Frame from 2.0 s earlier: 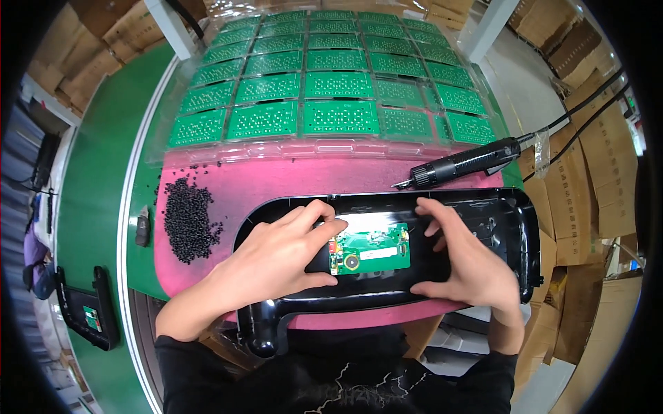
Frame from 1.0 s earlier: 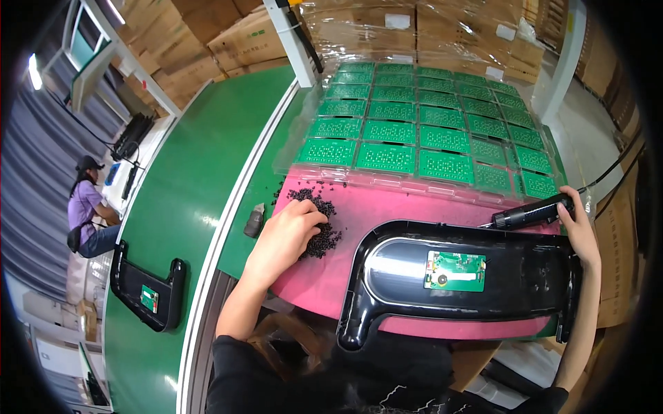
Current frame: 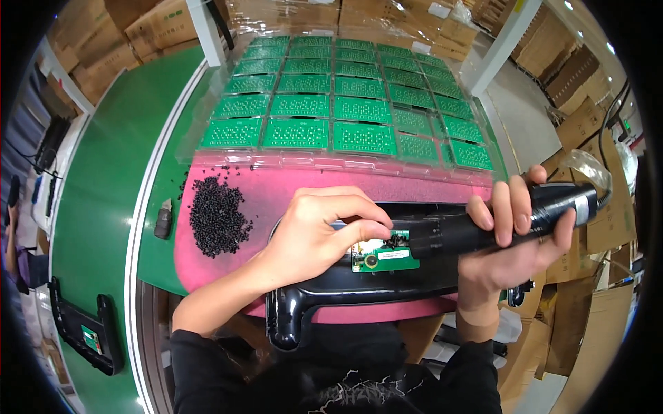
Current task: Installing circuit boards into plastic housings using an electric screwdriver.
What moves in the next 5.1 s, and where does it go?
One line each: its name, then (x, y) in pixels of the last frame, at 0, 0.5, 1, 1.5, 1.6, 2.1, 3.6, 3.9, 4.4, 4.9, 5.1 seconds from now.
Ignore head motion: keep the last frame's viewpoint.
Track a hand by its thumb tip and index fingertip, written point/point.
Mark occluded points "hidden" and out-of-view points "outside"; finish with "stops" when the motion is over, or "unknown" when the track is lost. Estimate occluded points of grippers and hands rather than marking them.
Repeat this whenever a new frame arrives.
black electric screwdriver: (492, 220) (503, 256) (499, 265) (496, 266) (497, 265) (501, 215) (484, 233) (478, 224) (463, 208) (445, 203) (453, 219)
bunch of small black screws: (395, 238) (395, 247) (393, 246) (391, 249) (394, 249) (415, 231) (380, 235) (381, 234) (365, 234) (358, 236) (355, 237)
left hand: (380, 228)/(384, 222) (374, 253)/(375, 241) (370, 247)/(378, 236) (371, 257)/(378, 239) (373, 253)/(378, 237) (368, 248)/(356, 242) (375, 257)/(372, 233) (369, 243)/(369, 227) (350, 220)/(351, 212) (349, 225)/(347, 219) (350, 234)/(348, 227)
right hand: (574, 210)/(543, 170) (585, 283)/(566, 234) (571, 312)/(564, 253) (568, 314)/(556, 250) (571, 311)/(556, 246) (520, 217)/(483, 190) (563, 227)/(522, 198) (552, 211)/(506, 179) (484, 190)/(443, 176) (397, 212)/(399, 175) (469, 224)/(436, 186)

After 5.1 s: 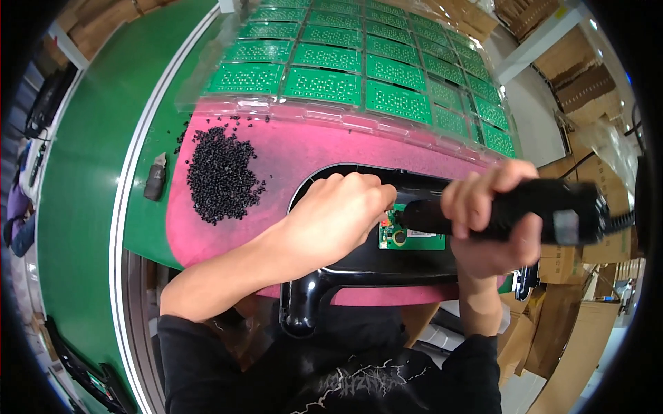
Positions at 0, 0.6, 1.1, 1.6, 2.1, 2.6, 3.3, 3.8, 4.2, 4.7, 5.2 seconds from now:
black electric screwdriver: (504, 212) (515, 243) (492, 245) (522, 265) (544, 247) (534, 234) (498, 167) stops
black plastic housing: (414, 234) (414, 234) (414, 234) (414, 234) (414, 234) (414, 234) (429, 247) (102, 146) (60, 155) (63, 247) (63, 247)
green circuit board: (410, 229) (410, 229) (410, 229) (410, 229) (410, 229) (410, 229) (402, 246) (64, 105) (59, 171) (74, 264) (74, 264)
black plastic housing: hidden hidden hidden hidden hidden hidden hidden (456, 325) (452, 327) (485, 318) (522, 327)
bunch of small black screws: (398, 218) (405, 242) hidden hidden hidden hidden (441, 170) stops
left hand: (378, 211)/(375, 203) (392, 236)/(393, 226) (389, 208)/(395, 200) (394, 236)/(393, 223) (389, 255)/(407, 210) (385, 238)/(404, 206) (351, 209)/(352, 195) (70, 192)/(56, 191) (51, 213)/(58, 200) (114, 159)/(107, 124) (465, 363)/(485, 302)
right hand: (542, 225)/(504, 176) (573, 275)/(528, 216) (515, 302)/(474, 224) (578, 325)/(559, 243) (581, 273)/(549, 224) (551, 246)/(517, 205) (589, 265)/(597, 238) (517, 288)/(522, 304) (469, 318)/(459, 322) (505, 325)/(500, 324) (579, 333)/(582, 310)

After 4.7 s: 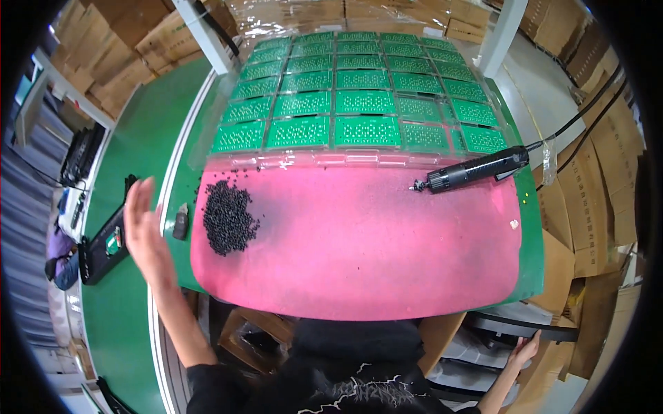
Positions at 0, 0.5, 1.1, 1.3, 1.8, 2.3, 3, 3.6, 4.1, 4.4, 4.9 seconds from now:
black plastic housing: (518, 327) (532, 333) (407, 279) (409, 275) (405, 251) (404, 261) stops
green circuit board: (365, 102) (365, 102) (365, 102) (359, 102) (359, 75) (387, 202) (400, 285) (393, 250) (393, 248) stops
left hand: (145, 209)/(138, 183) (462, 376)/(482, 310) (313, 246)/(304, 204) (365, 234)/(363, 217) (354, 204)/(343, 188) (358, 239)/(360, 168) (359, 303)/(390, 248) (359, 278)/(373, 228) (357, 279)/(372, 227) stops
right hand: (541, 330)/(536, 330) (608, 326)/(611, 299) (417, 142)/(412, 118) (374, 113)/(366, 85) (362, 94)/(364, 40) (418, 225)/(428, 158) (441, 295)/(438, 258) (431, 275)/(432, 224) (433, 276)/(432, 225) (431, 275)/(432, 224) (477, 240)/(486, 182)

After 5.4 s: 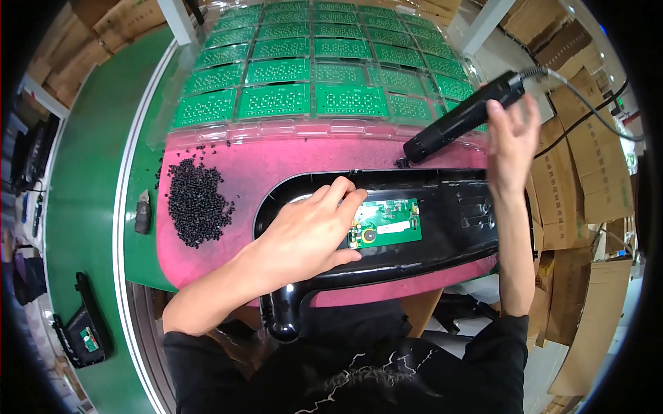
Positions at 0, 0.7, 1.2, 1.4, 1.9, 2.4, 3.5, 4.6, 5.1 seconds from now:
black electric screwdriver: (464, 116) (460, 140) (491, 187) (514, 239) (476, 283) (503, 254) (492, 215) (433, 240) (419, 229)
green circuit board: (384, 223) (372, 231) stops
bunch of small black screws: (402, 162) (370, 216) (374, 237) hidden hidden hidden hidden hidden hidden
left hand: (353, 253)/(362, 195) (369, 228)/(356, 207) (360, 233)/(361, 224) (361, 232)/(363, 222) (362, 244)/(359, 236) (356, 231)/(350, 224) (343, 240)/(344, 233) (336, 202)/(328, 205) (333, 211)/(320, 211)
right hand: (492, 102)/(511, 90) (481, 121)/(477, 106) (547, 178)/(494, 102) (600, 259)/(572, 196) (549, 357)/(554, 259) (562, 325)/(548, 219) (483, 231)/(470, 171) (432, 279)/(423, 189) (381, 265)/(380, 191)

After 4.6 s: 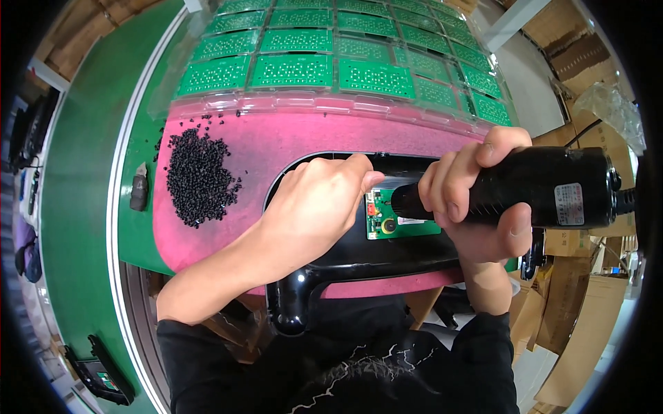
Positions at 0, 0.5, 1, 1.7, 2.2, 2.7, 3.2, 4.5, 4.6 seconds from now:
black electric screwdriver: (502, 191) (492, 179) (525, 210) (516, 213) (497, 213) (494, 199) (543, 220) (535, 187) (535, 184)
left hand: (371, 177)/(360, 183) (366, 189)/(349, 190) (388, 225)/(373, 214) (388, 197)/(390, 184) (396, 183)/(382, 177) (392, 200)/(382, 186) (408, 226)/(406, 207) (381, 233)/(400, 185) (384, 231)/(401, 182)
right hand: (534, 212)/(486, 141) (488, 205)/(447, 143) (612, 240)/(575, 164) (571, 239)/(522, 172) (531, 254)/(484, 178) (499, 259)/(453, 182) (619, 253)/(588, 181) (562, 190)/(520, 153) (566, 183)/(523, 150)

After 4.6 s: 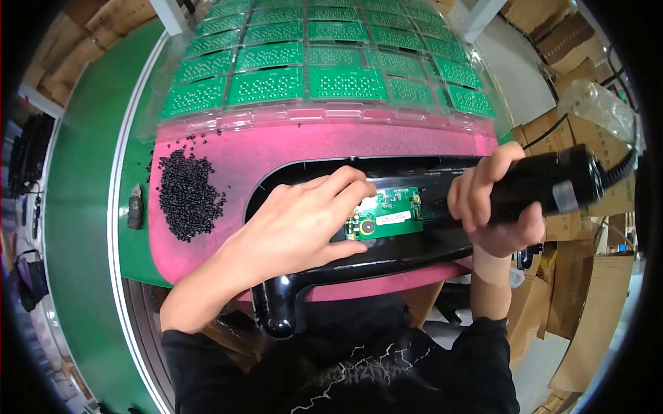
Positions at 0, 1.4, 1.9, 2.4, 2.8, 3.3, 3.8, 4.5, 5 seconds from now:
black electric screwdriver: (515, 191) (463, 128) stops
black plastic housing: hidden (447, 296) (449, 298) (531, 285) (486, 230) (400, 221) (395, 221) (387, 215) (387, 215)
green circuit board: (347, 83) (347, 83) (347, 83) (347, 83) (347, 83) (347, 83) (347, 83) (346, 57) (388, 123)
left hand: (354, 241)/(367, 194) (50, 240)/(42, 255) (62, 227)/(58, 221) (45, 197)/(53, 186) (190, 203)/(182, 148) (330, 186)/(325, 169) (323, 187)/(318, 170) (321, 147)/(309, 118) (356, 222)/(362, 122)
right hand: (540, 199)/(494, 159) (477, 290)/(485, 297) (456, 312)/(458, 309) (518, 299)/(528, 298) (501, 265)/(514, 268) (445, 295)/(450, 282) (463, 222)/(467, 219) (368, 43)/(360, 35) (438, 86)/(402, 72)

